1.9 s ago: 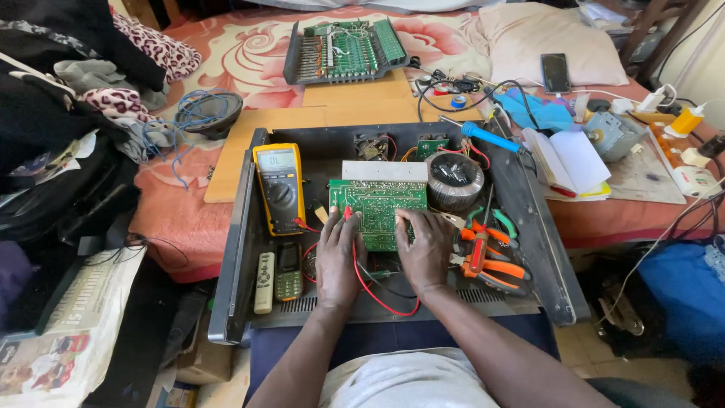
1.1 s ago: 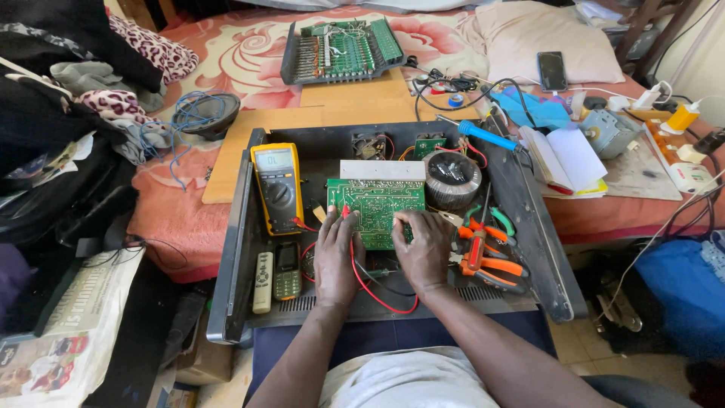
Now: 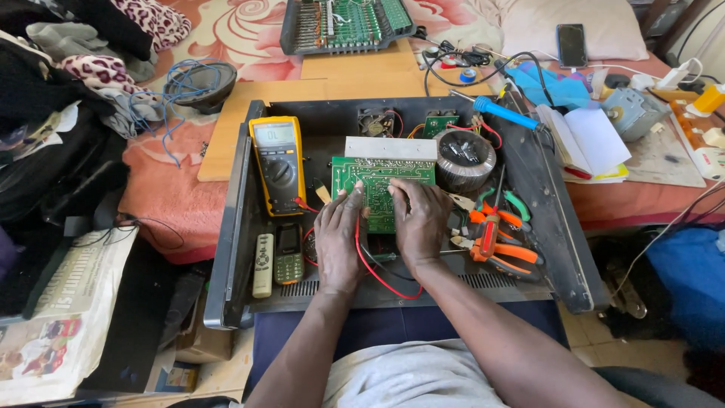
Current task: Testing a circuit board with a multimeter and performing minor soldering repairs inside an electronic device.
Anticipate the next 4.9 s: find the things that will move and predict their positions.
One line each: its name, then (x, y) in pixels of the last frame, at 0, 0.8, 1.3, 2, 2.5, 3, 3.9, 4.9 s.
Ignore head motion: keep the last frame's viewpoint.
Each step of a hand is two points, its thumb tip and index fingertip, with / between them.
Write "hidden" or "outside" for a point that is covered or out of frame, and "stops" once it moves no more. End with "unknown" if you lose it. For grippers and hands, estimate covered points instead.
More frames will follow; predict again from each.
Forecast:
red multimeter probe: (358, 222) (358, 216) (359, 210) (358, 210) (359, 210) (363, 198) stops
right hand: (392, 189)/(392, 179) (391, 190)/(389, 183) (390, 187)/(388, 182) (390, 185)/(389, 182) (379, 187)/(381, 183) (388, 177)/(390, 173) (381, 182)/(384, 178) (376, 184)/(379, 182)

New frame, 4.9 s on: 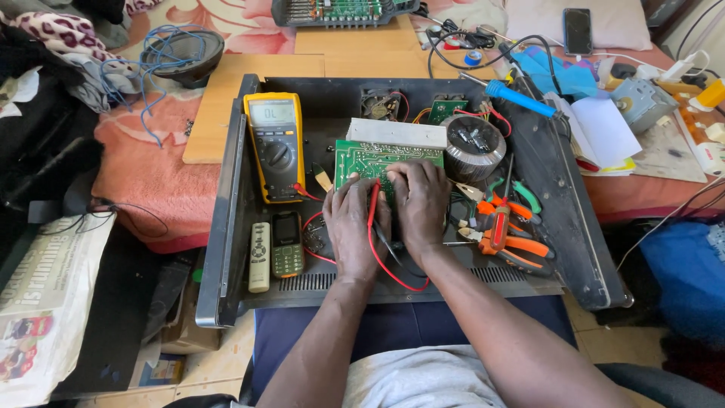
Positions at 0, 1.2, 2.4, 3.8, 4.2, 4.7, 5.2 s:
right hand: (387, 173)/(390, 170) (382, 173)/(389, 170) (399, 161)/(400, 157) (392, 166)/(395, 162) (391, 167)/(394, 164) (388, 168)/(393, 165) (401, 161)/(403, 157)

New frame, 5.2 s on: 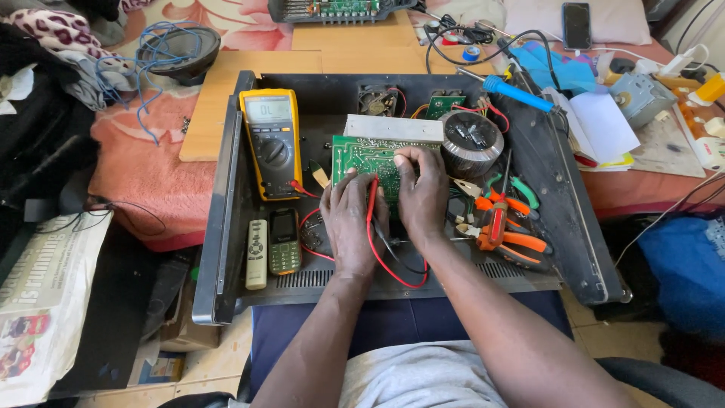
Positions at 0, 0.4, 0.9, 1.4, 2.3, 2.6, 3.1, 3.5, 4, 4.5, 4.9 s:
red multimeter probe: (373, 189) (372, 190) (379, 184) (377, 180) (376, 172) (370, 172) (408, 165) (421, 158) (425, 156) (422, 152) (416, 140)
black multimeter probe: (377, 228) (377, 227) (383, 224) (379, 218) (372, 208) (366, 208) (371, 208) (356, 165) (378, 155) (375, 166) (379, 157)
small electronic component with wire leads: hidden hidden (395, 151) (394, 145) (469, 129) hidden hidden hidden hidden hidden hidden
left hand: (381, 190)/(378, 179) (380, 189)/(375, 178) (385, 183)/(380, 172) (382, 180)/(379, 166) (382, 176)/(374, 168) (378, 175)/(370, 168) (386, 182)/(360, 164) (360, 165)/(350, 152) (385, 141)/(373, 140) (381, 159)/(373, 150) (385, 149)/(382, 139)
right hand: (398, 156)/(400, 153) (393, 157)/(394, 150) (395, 154)/(397, 147) (403, 150)/(402, 145) (476, 139)/(477, 132) (446, 136)/(442, 127) (391, 163)/(396, 149) (421, 153)/(412, 152) (418, 151)/(417, 149) (419, 149)/(417, 146) (412, 134)/(410, 134)

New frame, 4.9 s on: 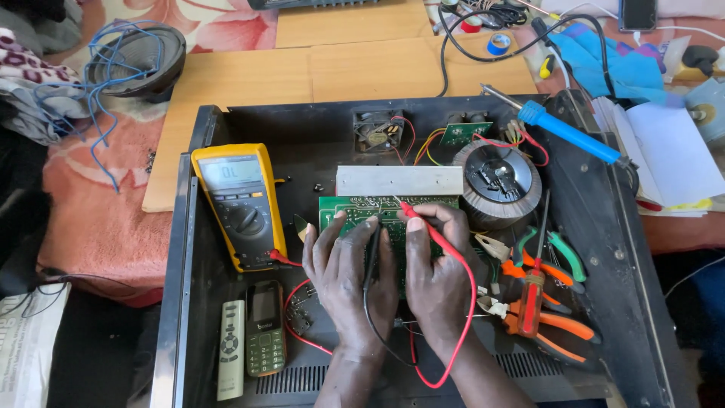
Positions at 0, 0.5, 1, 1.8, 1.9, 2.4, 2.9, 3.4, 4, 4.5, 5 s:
left hand: (382, 234)/(377, 224) (384, 234)/(379, 220) (385, 234)/(380, 217) (388, 231)/(380, 214) (389, 231)/(381, 215) (387, 233)/(381, 215) (387, 234)/(383, 216) (388, 232)/(383, 218) (399, 242)/(397, 230) stops

